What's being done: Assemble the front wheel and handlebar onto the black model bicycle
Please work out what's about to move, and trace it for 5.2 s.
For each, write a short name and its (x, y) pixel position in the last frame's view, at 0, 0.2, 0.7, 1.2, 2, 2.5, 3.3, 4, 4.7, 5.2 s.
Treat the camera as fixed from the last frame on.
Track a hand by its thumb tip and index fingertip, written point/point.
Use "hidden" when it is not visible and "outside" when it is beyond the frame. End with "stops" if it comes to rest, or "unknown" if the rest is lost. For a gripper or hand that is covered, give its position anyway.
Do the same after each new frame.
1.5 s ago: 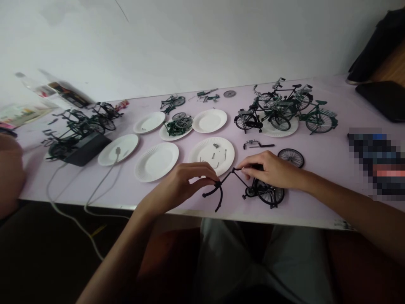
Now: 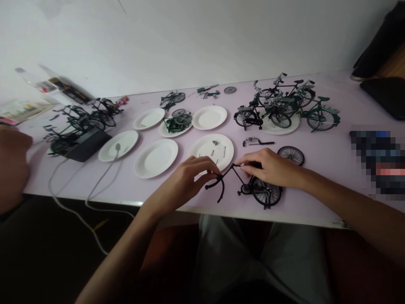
black model bicycle frame: (256, 185) (257, 189) (260, 195) (262, 194) (259, 188) (259, 188) (250, 185) (247, 189) (242, 190) (241, 191)
black front fork with fender: (219, 181) (227, 179) (231, 180) (233, 178) (234, 171) (234, 171) (232, 162) (230, 163) stops
small silver headlamp piece: (215, 142) (215, 142) (215, 142) (223, 144) (239, 149) (246, 145) (244, 148) (243, 152) stops
left hand: (217, 175)/(219, 178) (222, 174)/(225, 173) (226, 177)/(233, 171) (209, 154)/(219, 155) (242, 156)/(239, 150) (232, 170)/(227, 166) (226, 162)/(225, 162) (226, 165)/(226, 163) stops
right hand: (241, 168)/(234, 166) (239, 174)/(232, 174) (238, 174)/(236, 171) (240, 169)/(237, 170) (242, 150)/(238, 146) (248, 146)/(244, 138) (247, 149)/(244, 145) (244, 155)/(243, 150) (241, 156)/(240, 152) (241, 159)/(241, 153)

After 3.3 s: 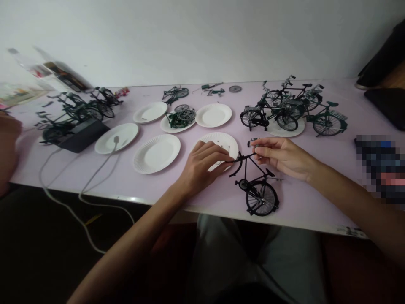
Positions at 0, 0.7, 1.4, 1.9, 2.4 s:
black model bicycle frame: (256, 187) (253, 190) (248, 191) (247, 192) (256, 194)
small silver headlamp piece: (252, 148) (251, 152) (251, 154) (250, 154) (247, 158)
right hand: (255, 150)/(252, 145) (252, 155)/(249, 150) (249, 156)/(246, 152) (248, 159)/(248, 153) (244, 160)/(244, 156)

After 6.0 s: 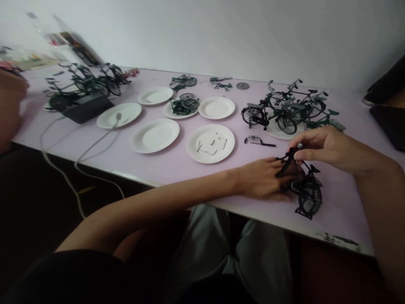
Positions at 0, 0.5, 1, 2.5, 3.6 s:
black model bicycle frame: (306, 184) (275, 182) (260, 184) stops
black front fork with fender: (287, 160) (251, 159) (237, 161) hidden hidden
black spoked front wheel: hidden (235, 208) (211, 125) (242, 138) (245, 144)
small silver headlamp piece: (299, 146) (264, 147) hidden hidden hidden
left hand: (290, 199)/(298, 177) (232, 220)/(241, 212) (220, 125)/(219, 127) (251, 139)/(252, 145) (254, 141)/(251, 148)
right hand: (291, 156)/(288, 154) (253, 156)/(253, 156) (235, 160)/(237, 159) (249, 154)/(254, 155) (248, 153)/(250, 160)

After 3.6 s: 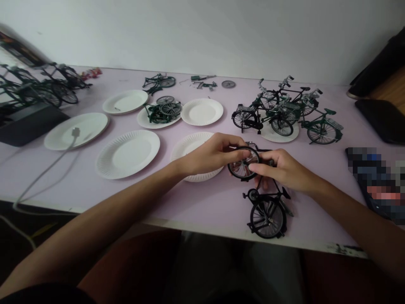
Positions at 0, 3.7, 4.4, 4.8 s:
left hand: (253, 154)/(249, 161) outside (215, 154)/(221, 152) (216, 150)/(224, 151)

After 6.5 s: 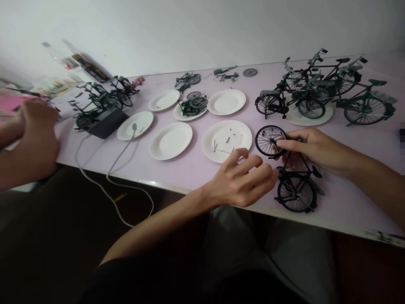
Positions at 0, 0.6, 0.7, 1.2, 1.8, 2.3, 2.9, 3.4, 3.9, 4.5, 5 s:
black model bicycle frame: (295, 181) (292, 182) (291, 182) (293, 183) (293, 183) (301, 189) (301, 186) (304, 186) stops
black spoked front wheel: (271, 141) (268, 143) (268, 143) (268, 144) (268, 145) (269, 151) (268, 150) (271, 149) (269, 149) (268, 152) (270, 153)
left hand: (271, 172)/(273, 178) (260, 158)/(270, 161) (261, 158)/(269, 160) (261, 160)/(268, 165) (265, 161)/(271, 164) (262, 152)/(264, 146) (224, 128)/(226, 126) (227, 137)/(235, 136) (263, 143)/(271, 138) (269, 149)/(273, 150) (268, 151)/(276, 152)
right hand: (272, 144)/(275, 153) (270, 146)/(270, 152) (270, 146)/(270, 152) (270, 148)/(270, 153) (271, 147)/(269, 154) (271, 155)/(271, 159) (272, 153)/(275, 161) (273, 152)/(276, 160) (271, 152)/(271, 158) (270, 154)/(270, 158) (271, 156)/(269, 158)

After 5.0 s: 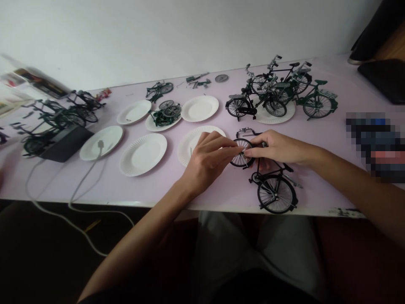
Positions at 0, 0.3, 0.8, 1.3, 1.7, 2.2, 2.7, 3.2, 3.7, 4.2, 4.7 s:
black model bicycle frame: (273, 182) (274, 183) (274, 183) (275, 182) (274, 183) (274, 183) (272, 186) (272, 186) (269, 184) (265, 185) (267, 181)
left hand: (238, 152)/(245, 152) (240, 153)/(246, 152) (240, 155)/(247, 153) (240, 152)/(243, 149) (240, 154)/(243, 151) (241, 155)/(243, 154) (242, 155)/(239, 151) (244, 154)/(239, 148) (244, 156)/(238, 146) (242, 151)/(238, 145) (245, 162)/(239, 136)
right hand: (241, 155)/(243, 158) (242, 155)/(244, 159) (242, 156)/(245, 159) (242, 156)/(245, 159) (242, 155)/(245, 159) (242, 154)/(246, 159) (241, 158)/(246, 162) (242, 159)/(244, 161) (241, 157)/(240, 149) (239, 155)/(230, 147) (242, 142)/(243, 142)

